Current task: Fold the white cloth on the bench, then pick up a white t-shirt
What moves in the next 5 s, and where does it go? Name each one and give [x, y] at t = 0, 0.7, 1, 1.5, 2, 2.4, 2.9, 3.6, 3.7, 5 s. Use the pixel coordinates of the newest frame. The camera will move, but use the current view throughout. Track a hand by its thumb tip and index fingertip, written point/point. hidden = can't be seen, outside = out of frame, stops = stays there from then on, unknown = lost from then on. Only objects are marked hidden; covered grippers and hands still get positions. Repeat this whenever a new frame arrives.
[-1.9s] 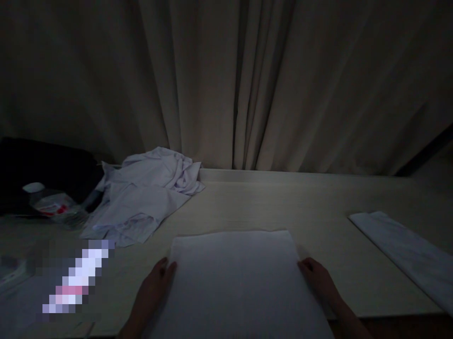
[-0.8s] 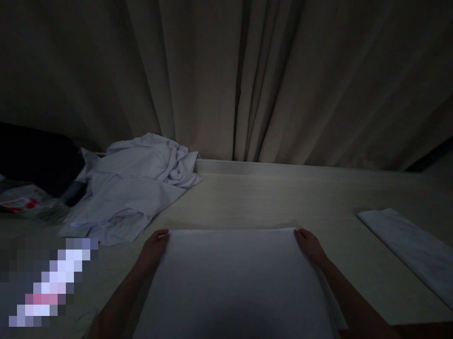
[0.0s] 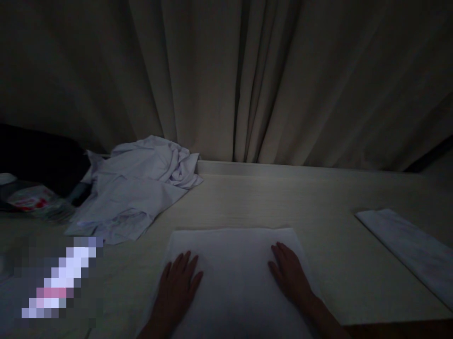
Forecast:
left hand: [198, 275]/[197, 258] [202, 270]/[198, 249] [202, 270]/[197, 249] [203, 270]/[197, 249] [204, 270]/[197, 249] [206, 274]/[197, 249] [207, 272]/[193, 247] [209, 287]/[192, 245] [209, 288]/[192, 245] [225, 304]/[213, 249]

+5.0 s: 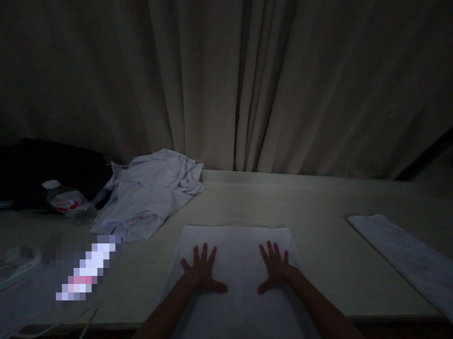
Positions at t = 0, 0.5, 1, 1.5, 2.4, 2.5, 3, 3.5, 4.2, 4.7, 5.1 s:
left hand: [225, 294]/[215, 248] [224, 294]/[216, 248] [217, 303]/[216, 248] [213, 312]/[216, 249] [210, 245]/[209, 240] [207, 243]/[209, 244] [190, 261]/[188, 252] [205, 279]/[202, 260] [209, 322]/[216, 296] outside/[200, 331] unknown
right hand: [261, 298]/[262, 246] [264, 297]/[262, 246] [270, 299]/[262, 247] [271, 303]/[261, 247] [265, 247]/[265, 242] [269, 240]/[266, 242] [284, 251]/[285, 245] [267, 273]/[270, 254] [266, 309]/[267, 278] [282, 306]/[276, 288] [297, 300]/[295, 321]

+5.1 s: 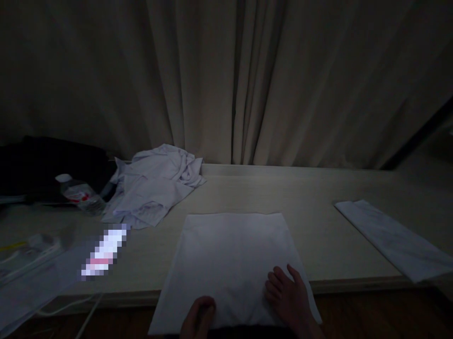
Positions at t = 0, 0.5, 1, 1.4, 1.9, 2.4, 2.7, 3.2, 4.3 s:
right hand: [286, 265]/[283, 280] [272, 284]/[276, 302] [264, 291]/[270, 313] [263, 297]/[267, 318] [265, 296]/[264, 315] [271, 304]/[272, 318] [263, 295]/[248, 308] [233, 314]/[226, 320] [228, 307]/[224, 300]

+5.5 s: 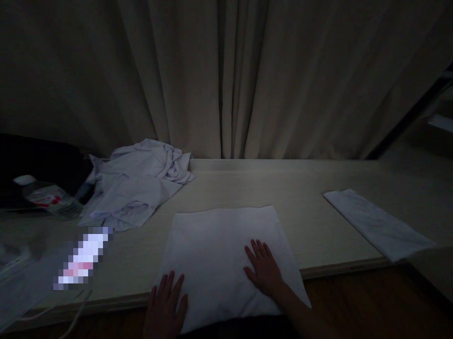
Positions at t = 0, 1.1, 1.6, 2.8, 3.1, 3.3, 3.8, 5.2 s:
left hand: [181, 298]/[182, 279] [180, 297]/[182, 278] [180, 297]/[182, 278] [180, 297]/[181, 278] [180, 297]/[181, 278] [181, 297]/[182, 278] [180, 297]/[181, 279] [204, 264]/[202, 252]

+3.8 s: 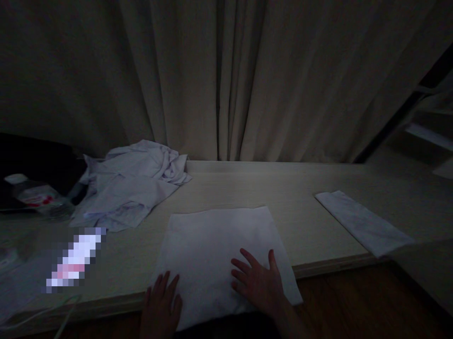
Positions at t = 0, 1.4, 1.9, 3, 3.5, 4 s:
left hand: [176, 296]/[177, 278] [200, 263]/[198, 251] [200, 263]/[198, 252] [136, 334]/[158, 304] unknown
right hand: [271, 252]/[241, 250] [256, 264]/[254, 251] [257, 265]/[255, 252] [299, 303]/[279, 285] [295, 297]/[278, 280] [294, 286]/[286, 280]

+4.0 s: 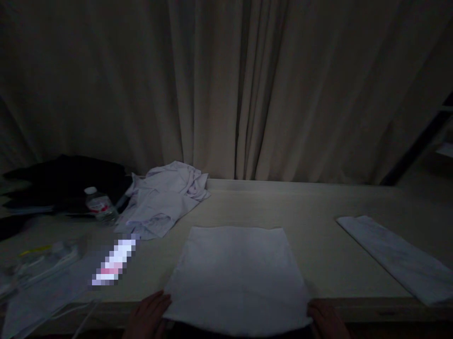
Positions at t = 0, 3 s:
left hand: [164, 313]/[171, 298] [240, 293]/[237, 281]
right hand: [317, 321]/[307, 313] [293, 284]/[299, 287]

